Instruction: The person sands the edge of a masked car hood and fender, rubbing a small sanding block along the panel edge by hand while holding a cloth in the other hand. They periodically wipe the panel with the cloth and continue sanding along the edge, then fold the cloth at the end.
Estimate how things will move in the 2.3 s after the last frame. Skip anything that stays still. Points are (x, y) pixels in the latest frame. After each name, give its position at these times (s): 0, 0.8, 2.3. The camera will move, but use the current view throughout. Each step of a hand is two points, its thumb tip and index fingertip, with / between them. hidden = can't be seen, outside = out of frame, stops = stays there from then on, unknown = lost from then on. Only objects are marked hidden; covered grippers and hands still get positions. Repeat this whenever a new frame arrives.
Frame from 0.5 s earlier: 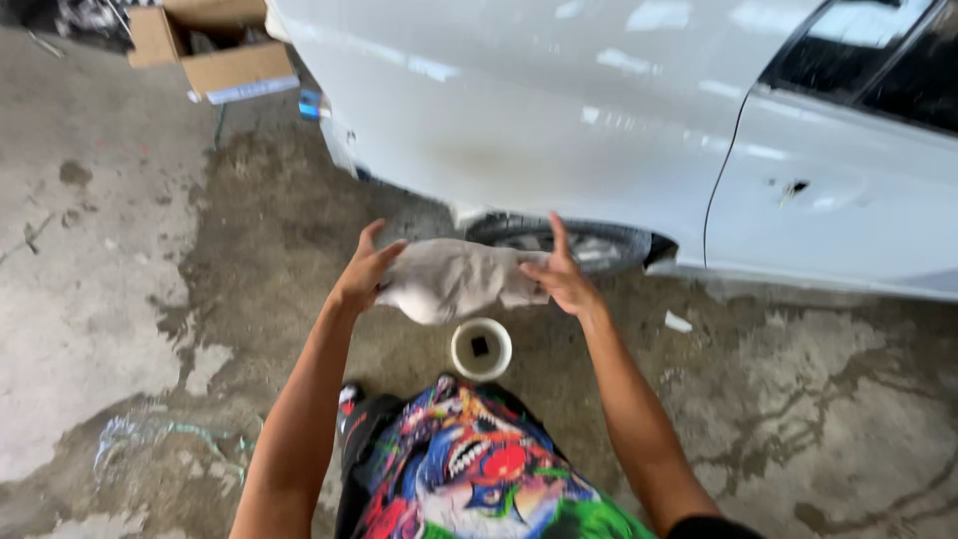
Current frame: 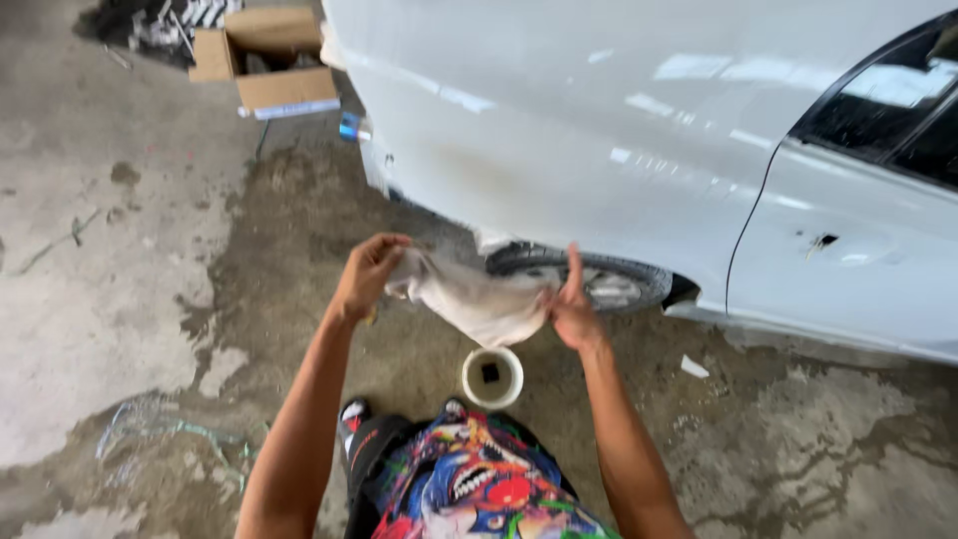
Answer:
light gray cloth: (473, 299) (488, 290) (481, 190)
left hand: (410, 245)/(419, 237) (410, 257)/(415, 237) (480, 144)/(468, 106)
right hand: (529, 298)/(564, 247) (555, 260)/(549, 248) (512, 106)/(522, 87)

